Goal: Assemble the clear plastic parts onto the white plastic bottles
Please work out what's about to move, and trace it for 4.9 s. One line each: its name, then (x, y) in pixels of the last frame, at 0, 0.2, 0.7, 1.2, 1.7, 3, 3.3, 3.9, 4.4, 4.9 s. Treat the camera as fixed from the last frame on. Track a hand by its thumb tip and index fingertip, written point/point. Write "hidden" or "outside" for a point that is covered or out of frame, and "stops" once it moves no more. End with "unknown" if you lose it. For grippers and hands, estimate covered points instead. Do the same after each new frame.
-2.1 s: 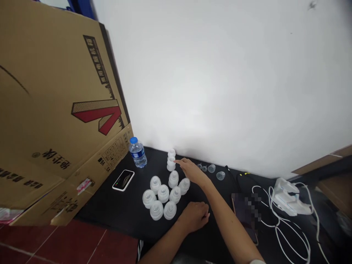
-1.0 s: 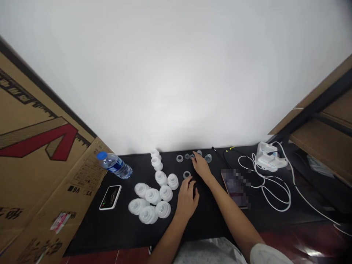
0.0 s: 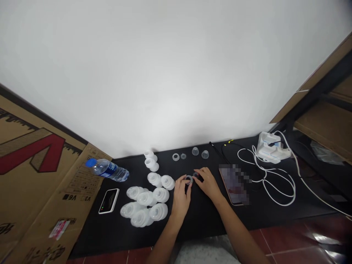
clear bottle nipple: (196, 175) (196, 175) (193, 178) (190, 179) (189, 180) (192, 180) (192, 180) (193, 181) (191, 184) (189, 180)
left hand: (189, 185)/(191, 183) (188, 183)/(188, 182) (189, 184)/(189, 183) (188, 183)/(185, 176) (190, 185)/(188, 179) (188, 185)/(188, 178) (188, 185)/(189, 181) (187, 184)/(188, 182) (188, 186)/(191, 181) (190, 188)/(189, 174)
right hand: (195, 177)/(192, 171) (195, 176)/(192, 171) (193, 179)/(188, 173) (192, 183)/(189, 171) (190, 186)/(188, 174) (190, 187)/(187, 175) (190, 186)/(188, 176) (193, 187)/(190, 175) (190, 189)/(189, 180) (189, 183)/(190, 181)

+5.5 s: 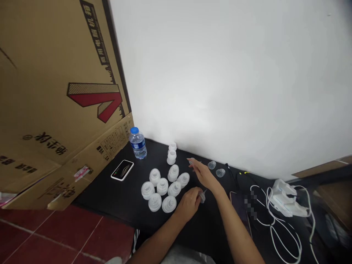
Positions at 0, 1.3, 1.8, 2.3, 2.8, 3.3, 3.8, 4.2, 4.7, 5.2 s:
clear plastic screw ring: (202, 197) (205, 196) (216, 196) (215, 189) (214, 189) (212, 185) (213, 187) (214, 189) stops
clear bottle nipple: (203, 195) (207, 194) (218, 196) (217, 188) (217, 189) (216, 184) (216, 185) (217, 188) stops
white plastic bottle: (172, 158) (196, 178) (201, 190) (200, 196) stops
left hand: (197, 197)/(203, 194) (201, 194)/(203, 194) (202, 195)/(205, 187) (204, 198)/(205, 187) (202, 197)/(204, 188) (201, 194)/(202, 185) (202, 195)/(202, 186) stops
right hand: (194, 165)/(187, 159) (203, 198)/(202, 188) (211, 191)/(209, 194) (217, 188)/(212, 182) (218, 190)/(209, 182) (218, 190)/(214, 177) (215, 193)/(214, 178) stops

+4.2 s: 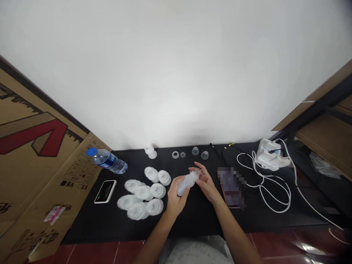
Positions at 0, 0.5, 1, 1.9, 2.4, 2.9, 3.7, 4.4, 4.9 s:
left hand: (187, 186)/(185, 178) (188, 187)/(187, 178) (187, 187)/(186, 178) (189, 186)/(187, 177) (187, 184)/(186, 177) (189, 186)/(188, 177) (189, 187)/(188, 178) (183, 181)/(187, 177) (184, 180)/(188, 178)
right hand: (196, 180)/(195, 164) (196, 179)/(197, 166) (196, 180)/(196, 164) (195, 178)/(195, 167) (197, 176)/(194, 165) (195, 175)/(194, 168) (195, 176)/(192, 170) (195, 164)/(189, 165) (191, 165)/(187, 167)

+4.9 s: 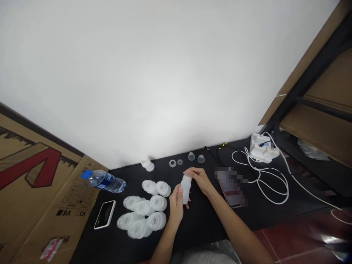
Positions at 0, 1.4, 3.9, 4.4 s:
clear plastic dome cap: (201, 158) (192, 167) (185, 174) (186, 173)
right hand: (187, 171)/(184, 174) (196, 162)/(195, 163) (182, 185)/(185, 167) (184, 180)/(186, 167)

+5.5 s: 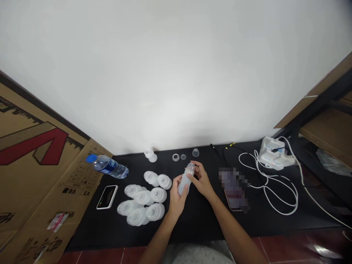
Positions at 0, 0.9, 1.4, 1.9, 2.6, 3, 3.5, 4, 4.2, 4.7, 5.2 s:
clear plastic screw ring: (189, 172) (189, 172) (190, 171) (192, 164) (167, 168) (161, 171) stops
clear bottle nipple: (191, 168) (190, 168) (191, 167) (193, 162) (166, 166) (159, 169) stops
white plastic bottle: (184, 183) (185, 182) (187, 180) (188, 169) (169, 171) (163, 173) stops
clear plastic dome cap: (190, 169) (190, 168) (191, 167) (194, 162) (167, 167) (160, 168) stops
clear plastic screw ring: (175, 157) (175, 157) (175, 157) (175, 157) (175, 157) (175, 157) (176, 160) (182, 174) (182, 173) (187, 179) (185, 179)
clear bottle nipple: (183, 157) (183, 157) (183, 157) (183, 157) (183, 157) (183, 157) (183, 157) (184, 157) (184, 162) (193, 170) (192, 170)
left hand: (186, 184)/(183, 176) (187, 185)/(185, 174) (188, 185)/(184, 178) (191, 191)/(191, 199) (195, 196)/(193, 205) (195, 196)/(194, 204) (195, 195)/(193, 205) (191, 190)/(193, 193) (189, 187)/(190, 176) (187, 185)/(188, 173) (186, 183)/(185, 174)
right hand: (188, 175)/(191, 163) (190, 172)/(188, 166) (187, 179)/(185, 173) (189, 170)/(191, 168) (171, 175)/(169, 166) (171, 177)/(164, 169) (182, 169)/(178, 163) (184, 159)/(182, 153) (185, 159)/(183, 159) (192, 170)/(190, 169) (193, 171)/(190, 167)

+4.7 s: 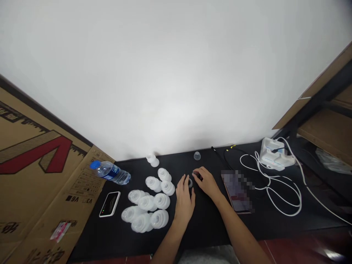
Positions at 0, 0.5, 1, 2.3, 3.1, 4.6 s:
clear bottle nipple: (195, 174) (194, 173) (194, 174) (190, 181) stops
left hand: (190, 189)/(190, 176) (189, 187)/(187, 177) (187, 186)/(184, 178) (190, 185)/(186, 180) (186, 184)/(187, 178) (185, 184)/(187, 185)
right hand: (194, 174)/(192, 172) (195, 174)/(192, 171) (194, 177)/(190, 171) (189, 183)/(187, 177) (189, 187)/(186, 177) (191, 186)/(187, 178)

